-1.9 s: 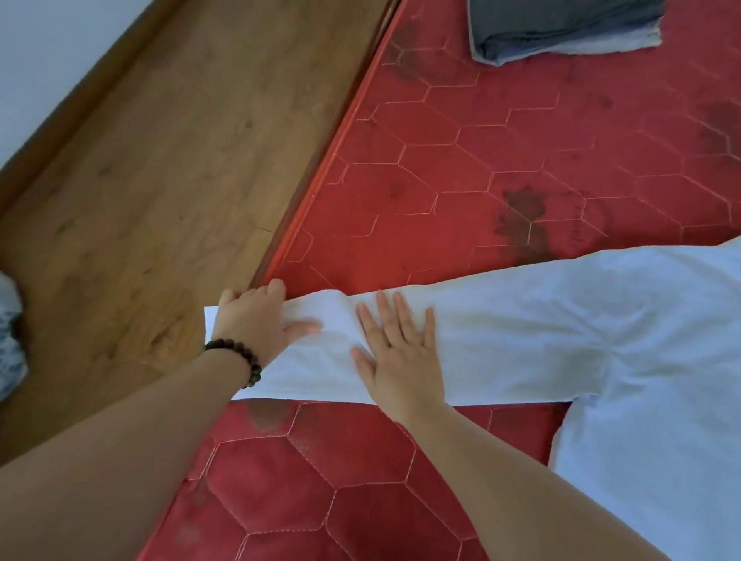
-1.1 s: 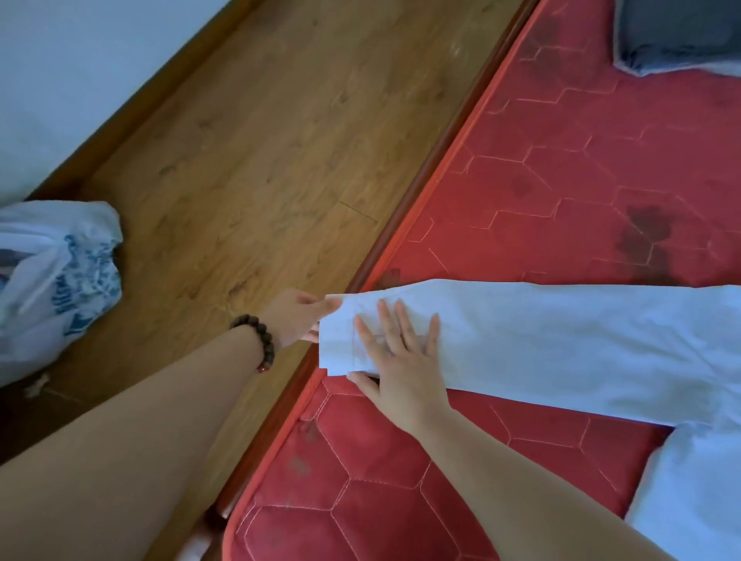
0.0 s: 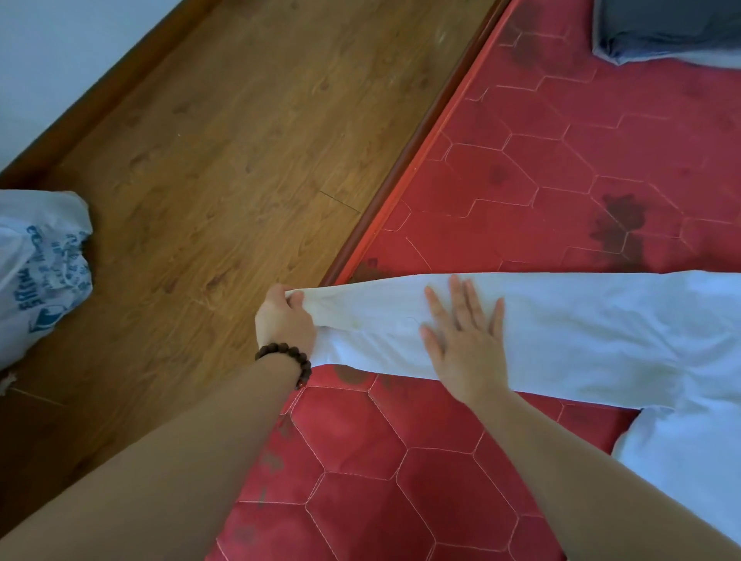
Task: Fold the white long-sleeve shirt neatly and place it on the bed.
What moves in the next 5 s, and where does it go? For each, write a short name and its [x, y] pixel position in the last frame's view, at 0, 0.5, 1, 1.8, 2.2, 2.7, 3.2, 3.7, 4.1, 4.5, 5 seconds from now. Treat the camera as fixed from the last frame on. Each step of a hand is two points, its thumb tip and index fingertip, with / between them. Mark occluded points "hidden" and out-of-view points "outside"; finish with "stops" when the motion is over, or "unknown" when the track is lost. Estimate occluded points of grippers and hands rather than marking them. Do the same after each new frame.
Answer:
white long-sleeve shirt: [666, 376] [704, 381] [717, 398] outside outside outside [703, 458] [727, 451] stops
left hand: [287, 295]/[292, 303] [310, 290]/[283, 299] [304, 290]/[287, 308] [358, 229]/[365, 251] [558, 404]/[525, 325] [695, 436]/[690, 374] [709, 432]/[732, 392] [698, 440]/outside [711, 351]/[716, 313] [736, 372]/[728, 322] [740, 375]/[731, 323]
right hand: [427, 327]/[434, 290] [421, 323]/[431, 288] [594, 319]/[622, 295] [375, 311]/[388, 242] [691, 347]/[705, 266] outside outside outside [739, 399]/[734, 360] outside outside

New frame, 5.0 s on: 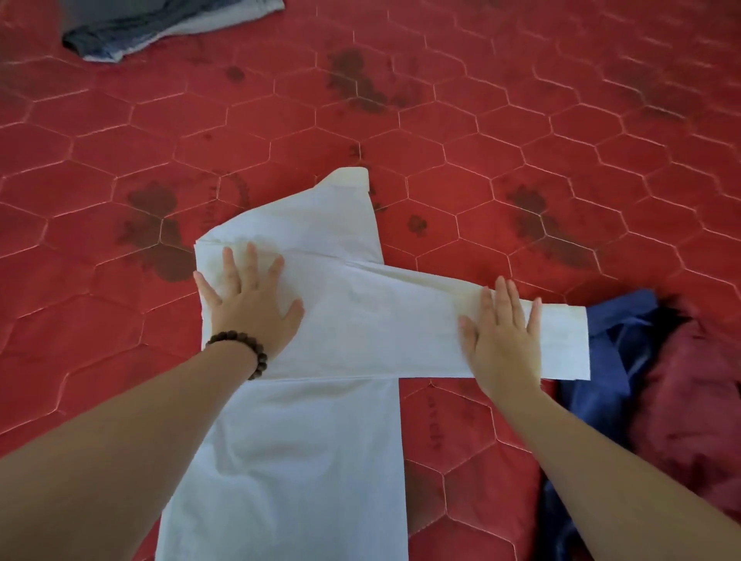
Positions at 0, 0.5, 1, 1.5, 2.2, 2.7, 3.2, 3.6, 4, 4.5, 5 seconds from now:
white long-sleeve shirt: [307, 376] [307, 376] [296, 360] [298, 368] [315, 375] [328, 374] stops
left hand: [297, 298]/[276, 255] [443, 336]/[424, 289] [444, 335]/[422, 289] [483, 302]/[468, 307] [225, 314]/[217, 329] [277, 330]/[278, 290] [283, 336]/[274, 292] [268, 349]/[258, 301] [277, 453]/[270, 400] outside/[284, 517] outside
right hand: [469, 314]/[489, 288] [466, 349]/[474, 310] [523, 318]/[543, 306] [454, 288]/[436, 305] [313, 350]/[321, 304] [300, 326]/[298, 290] [309, 321]/[336, 276] [324, 339]/[340, 299] [290, 455]/[296, 407] outside/[293, 529] outside

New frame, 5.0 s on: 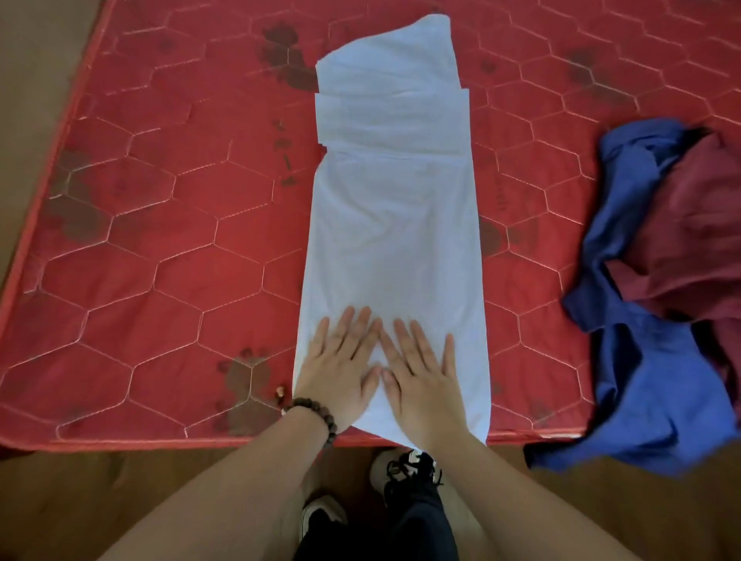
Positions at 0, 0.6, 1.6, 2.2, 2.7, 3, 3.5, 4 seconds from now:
white long-sleeve shirt: [394, 226] [394, 226] [398, 186] [397, 167] [396, 143] stops
left hand: [380, 361]/[375, 317] [283, 392]/[324, 357] [325, 102]/[319, 128] [330, 75]/[325, 89] [335, 77]/[328, 72] [392, 127]/[389, 108] [375, 144]/[374, 122] [317, 153]/[344, 122]
right hand: [386, 370]/[385, 333] [492, 429]/[450, 378] [508, 103]/[500, 132] [468, 82]/[470, 95] [457, 83]/[470, 75] [403, 116]/[403, 99] [422, 125]/[429, 99] [461, 159]/[448, 131]

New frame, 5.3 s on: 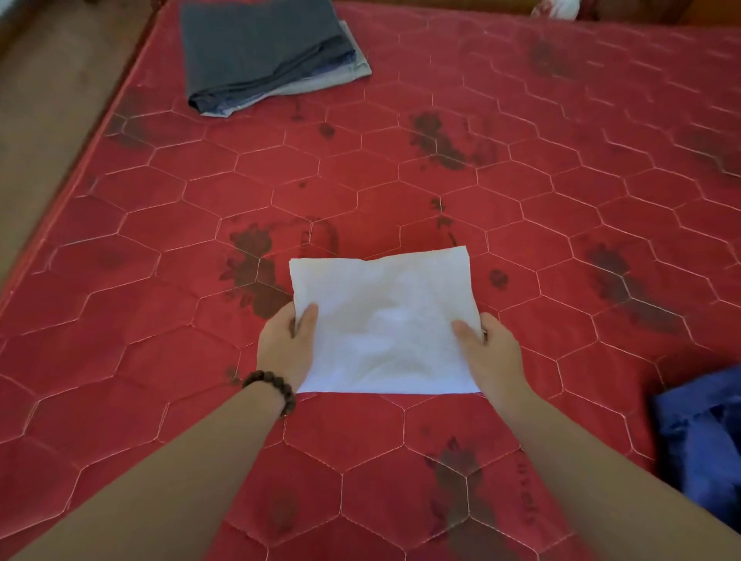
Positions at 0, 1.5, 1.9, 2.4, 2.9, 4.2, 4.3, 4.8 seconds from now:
white long-sleeve shirt: [386, 324] [384, 326] [384, 326] [384, 326] [384, 326] [382, 328] [380, 328] [361, 346]
left hand: [311, 305]/[320, 318] [366, 342]/[365, 306] [374, 348]/[363, 304] [374, 349]/[361, 309] [402, 304]/[401, 271] [365, 376]/[394, 335] [348, 372]/[383, 336] [369, 448]/[367, 381]
right hand: [458, 323]/[465, 341] [385, 346]/[378, 314] [436, 306]/[460, 281] [441, 272]/[463, 248] [401, 317]/[402, 288] [400, 330]/[403, 292] [398, 335]/[410, 298] [406, 388]/[383, 343]

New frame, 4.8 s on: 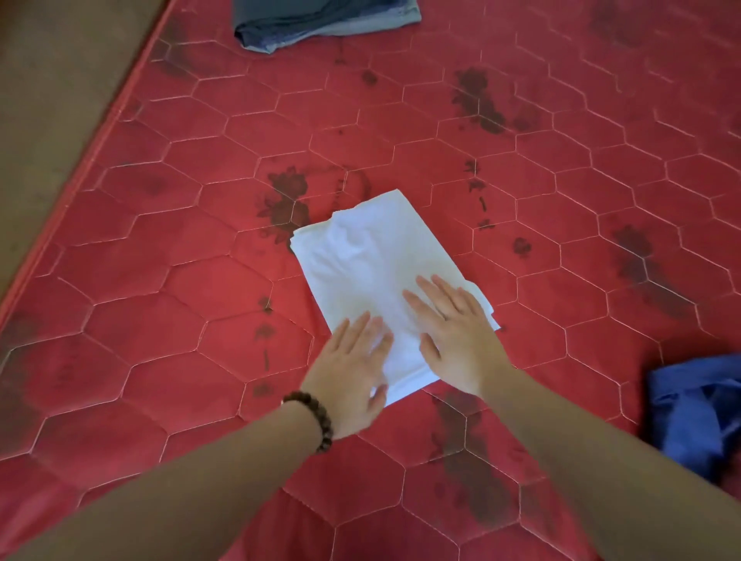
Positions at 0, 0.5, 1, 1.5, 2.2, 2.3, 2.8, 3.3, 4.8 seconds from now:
white long-sleeve shirt: [388, 289] [385, 276] [321, 331] [283, 452] [293, 437] [296, 438] [201, 372] stops
left hand: [383, 380]/[388, 323] [372, 353]/[396, 311] [207, 306]/[222, 289] [166, 382]/[173, 353] [186, 356]/[185, 360] [183, 365]/[183, 357] [259, 406]/[244, 362] [254, 398]/[241, 359] [149, 425]/[123, 377]
right hand: [422, 334]/[406, 291] [465, 316]/[423, 287] [387, 273]/[399, 273] [300, 340]/[319, 321] [293, 308]/[305, 307] [292, 313]/[307, 304] [271, 392]/[270, 355] [273, 458]/[284, 407] [207, 410]/[222, 361]

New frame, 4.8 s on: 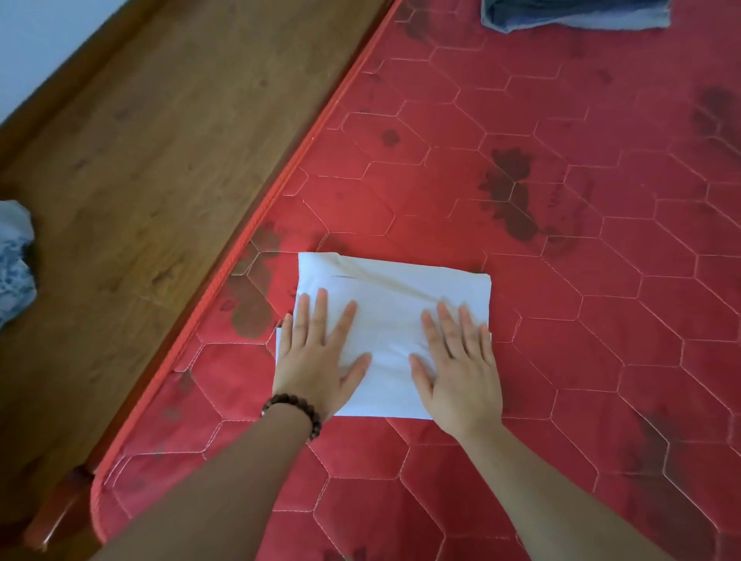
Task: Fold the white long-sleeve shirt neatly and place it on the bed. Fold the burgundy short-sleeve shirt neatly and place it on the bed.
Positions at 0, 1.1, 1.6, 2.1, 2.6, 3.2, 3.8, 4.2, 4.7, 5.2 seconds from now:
left hand: [364, 353]/[346, 303] outside/[713, 491] outside outside outside outside outside unknown
right hand: [417, 355]/[431, 315] outside outside outside outside outside outside unknown

